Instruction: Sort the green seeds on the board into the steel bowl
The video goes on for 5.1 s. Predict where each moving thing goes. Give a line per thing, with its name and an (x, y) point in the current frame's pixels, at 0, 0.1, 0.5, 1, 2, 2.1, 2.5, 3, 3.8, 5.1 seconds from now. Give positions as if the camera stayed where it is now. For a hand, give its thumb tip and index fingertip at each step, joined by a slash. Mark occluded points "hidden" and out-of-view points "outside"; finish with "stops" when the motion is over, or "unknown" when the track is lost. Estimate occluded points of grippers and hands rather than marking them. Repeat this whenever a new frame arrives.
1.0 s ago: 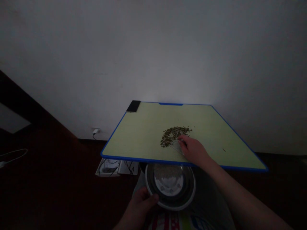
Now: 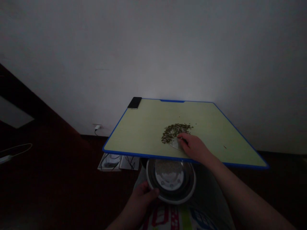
clear plastic scraper: (175, 143) (176, 143) (174, 143) (173, 141) (171, 142) (170, 143) (169, 142) (173, 142) (171, 143) (170, 140)
right hand: (180, 139)/(176, 139) (180, 139)/(176, 139) (178, 139)/(174, 139) (177, 137)/(174, 137) (175, 139)/(171, 140) (175, 140)/(171, 141) (174, 140)/(170, 140) (177, 138)/(174, 138) (175, 141)/(171, 140) (172, 138)/(169, 138)

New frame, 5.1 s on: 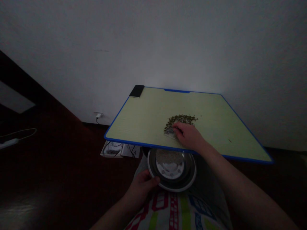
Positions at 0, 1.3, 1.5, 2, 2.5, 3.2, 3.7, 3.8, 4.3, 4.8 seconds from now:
steel bowl of pale grains: (172, 168) (171, 168) (171, 169) (172, 169) (181, 166) (203, 168) stops
clear plastic scraper: (172, 131) (166, 139) (167, 140) (172, 147) (196, 145) (213, 134) (214, 134) (213, 134) (212, 132) (207, 134)
left hand: (163, 179)/(163, 174) (162, 178)/(161, 175) (162, 178)/(162, 174) (163, 178)/(162, 173) (173, 172)/(173, 168) (194, 169)/(191, 167) (193, 166)/(193, 165) (192, 165)/(192, 164) (159, 167)/(159, 169) (150, 157)/(151, 157)
right hand: (174, 129)/(171, 129) (168, 136)/(164, 136) (171, 137)/(166, 136) (174, 145)/(171, 147) (201, 141)/(196, 142) (218, 131)/(214, 131) (218, 131)/(215, 132) (217, 132)/(214, 132) (217, 131)/(213, 130) (210, 129)/(207, 128)

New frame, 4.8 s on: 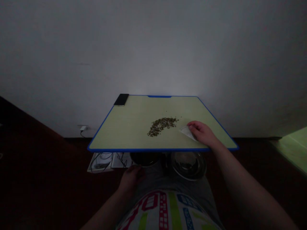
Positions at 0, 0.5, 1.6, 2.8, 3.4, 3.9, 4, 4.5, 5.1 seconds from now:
steel bowl of green seeds: (146, 158) (146, 158) (150, 164) (154, 164) (154, 166) (158, 167) stops
clear plastic scraper: (187, 132) (182, 127) (180, 125) (176, 127) (174, 126) (172, 126) (172, 126) (170, 126) (168, 125)
left hand: (139, 162)/(140, 163) (140, 163)/(140, 162) (142, 174)/(140, 168) (145, 172)/(142, 159) (146, 177)/(143, 162) (149, 178)/(146, 160) stops
right hand: (188, 127)/(187, 127) (186, 123)/(183, 123) (185, 122)/(182, 122) (180, 124)/(177, 124) (178, 123)/(174, 122) (177, 123)/(173, 122) (176, 123)/(172, 122) (174, 123)/(171, 122) (170, 122)/(167, 121)

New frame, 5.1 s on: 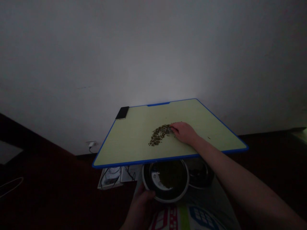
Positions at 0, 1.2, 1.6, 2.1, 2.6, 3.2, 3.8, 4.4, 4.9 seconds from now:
clear plastic scraper: (170, 132) (167, 133) (168, 136) (167, 136) (166, 139) (167, 145) (176, 142) (162, 149) (162, 154)
right hand: (171, 128)/(169, 128) (170, 130)/(167, 130) (170, 132)/(167, 132) (170, 133)/(166, 133) (168, 135)/(164, 135) (169, 140)/(164, 140) (179, 139)/(178, 139) (164, 144)/(162, 144) (163, 151)/(160, 154)

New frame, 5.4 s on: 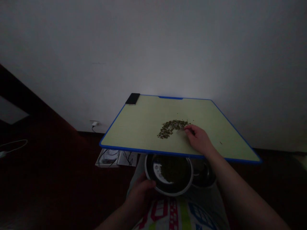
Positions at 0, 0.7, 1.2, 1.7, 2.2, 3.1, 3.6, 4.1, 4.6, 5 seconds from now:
clear plastic scraper: (182, 133) (192, 134) (203, 125) (199, 114) (180, 113) (197, 115) (183, 119) (175, 123) (176, 124) (183, 112)
pile of mixed green seeds: (171, 127) (171, 127) (171, 127) (171, 127) (171, 127) (171, 127) (171, 127) (171, 129) (171, 132) (171, 133)
right hand: (185, 131)/(182, 131) (196, 136)/(192, 132) (206, 128)/(205, 123) (203, 116)/(202, 112) (184, 113)/(182, 110) (199, 118)/(197, 114) (186, 120)/(183, 117) (179, 125)/(175, 120) (179, 124)/(174, 120) (187, 113)/(183, 110)

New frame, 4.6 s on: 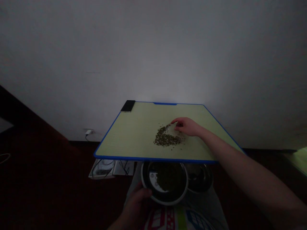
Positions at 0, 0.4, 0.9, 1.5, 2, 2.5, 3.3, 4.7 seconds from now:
clear plastic scraper: (171, 130) (177, 117) (162, 120) (167, 122) (176, 118) (168, 114) (161, 127) (158, 133)
right hand: (174, 130)/(169, 126) (181, 118)/(177, 115) (165, 119)/(161, 116) (170, 122)/(165, 118) (179, 119)/(175, 116) (172, 115)/(168, 113) (164, 125)/(159, 124) (161, 130)/(156, 131)

